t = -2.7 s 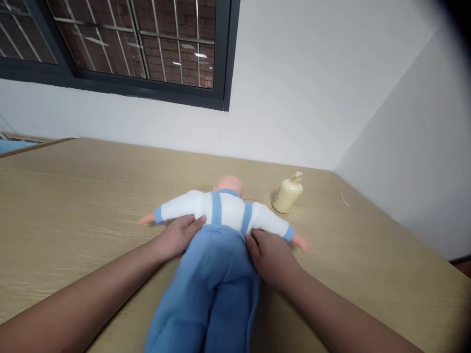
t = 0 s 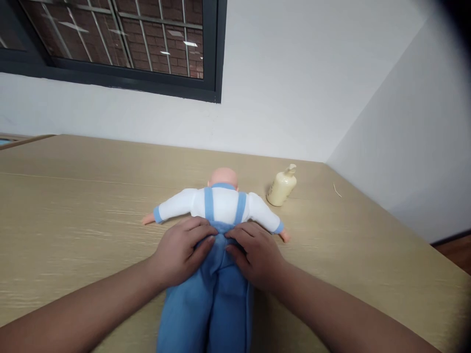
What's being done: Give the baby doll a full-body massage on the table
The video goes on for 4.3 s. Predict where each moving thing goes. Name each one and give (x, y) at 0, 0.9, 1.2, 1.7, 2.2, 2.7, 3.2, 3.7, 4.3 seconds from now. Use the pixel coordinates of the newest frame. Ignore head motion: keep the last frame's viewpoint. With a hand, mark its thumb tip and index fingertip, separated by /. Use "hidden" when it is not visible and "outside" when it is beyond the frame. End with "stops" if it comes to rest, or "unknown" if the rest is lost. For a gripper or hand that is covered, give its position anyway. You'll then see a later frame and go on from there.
left hand: (212, 238)/(219, 235) (216, 237)/(219, 234) (213, 242)/(216, 224) (216, 234)/(221, 231) (215, 236)/(219, 220) (215, 237)/(217, 209) (218, 235)/(217, 209) (203, 233)/(183, 248) (207, 227)/(193, 241)
right hand: (229, 247)/(225, 238) (231, 243)/(230, 236) (229, 246)/(231, 227) (232, 241)/(230, 234) (235, 238)/(231, 223) (236, 236)/(236, 211) (235, 235)/(237, 210) (236, 248)/(246, 210) (239, 233)/(250, 208)

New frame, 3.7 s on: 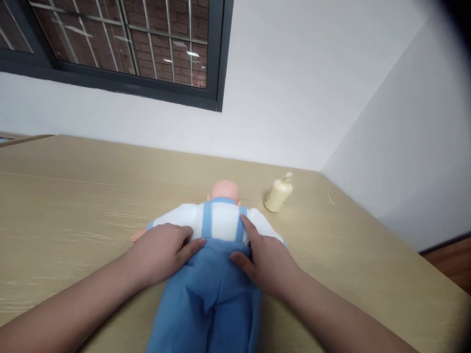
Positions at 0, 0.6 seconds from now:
left hand: (203, 238)/(183, 252) (207, 231)/(192, 246)
right hand: (234, 253)/(245, 216) (238, 238)/(249, 214)

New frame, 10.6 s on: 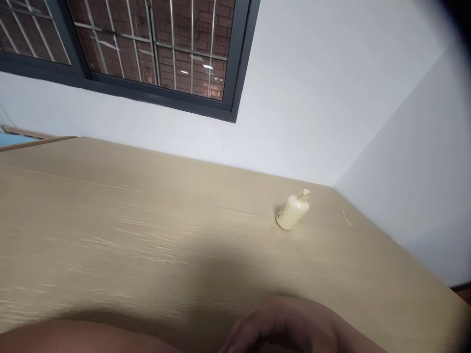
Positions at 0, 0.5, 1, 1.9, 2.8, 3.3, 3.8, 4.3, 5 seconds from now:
baby doll in blue overalls: hidden hidden (258, 267) (243, 258) (243, 256) (241, 270) (241, 275) (241, 274) (238, 269)

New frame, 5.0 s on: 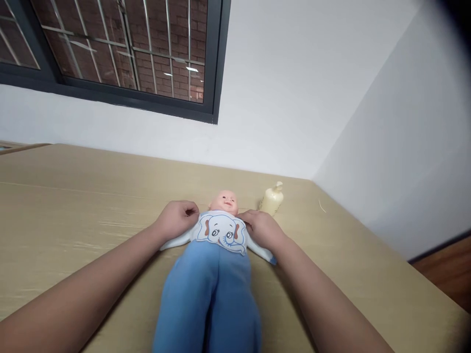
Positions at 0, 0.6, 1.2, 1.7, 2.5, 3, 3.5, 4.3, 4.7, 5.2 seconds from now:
left hand: (199, 214)/(200, 220) (203, 215)/(211, 217) (211, 197)/(211, 195) (223, 191)/(225, 193) (219, 196)/(220, 193) (224, 194)/(223, 196) (226, 196)/(225, 196) (226, 192)/(225, 197) (223, 193)/(224, 196) (226, 195)/(223, 193)
right hand: (244, 222)/(234, 220) (245, 225)/(234, 222) (242, 203)/(240, 195) (228, 195)/(229, 190) (231, 196)/(228, 189) (229, 198)/(226, 192) (228, 196)/(226, 192) (228, 194)/(229, 190) stops

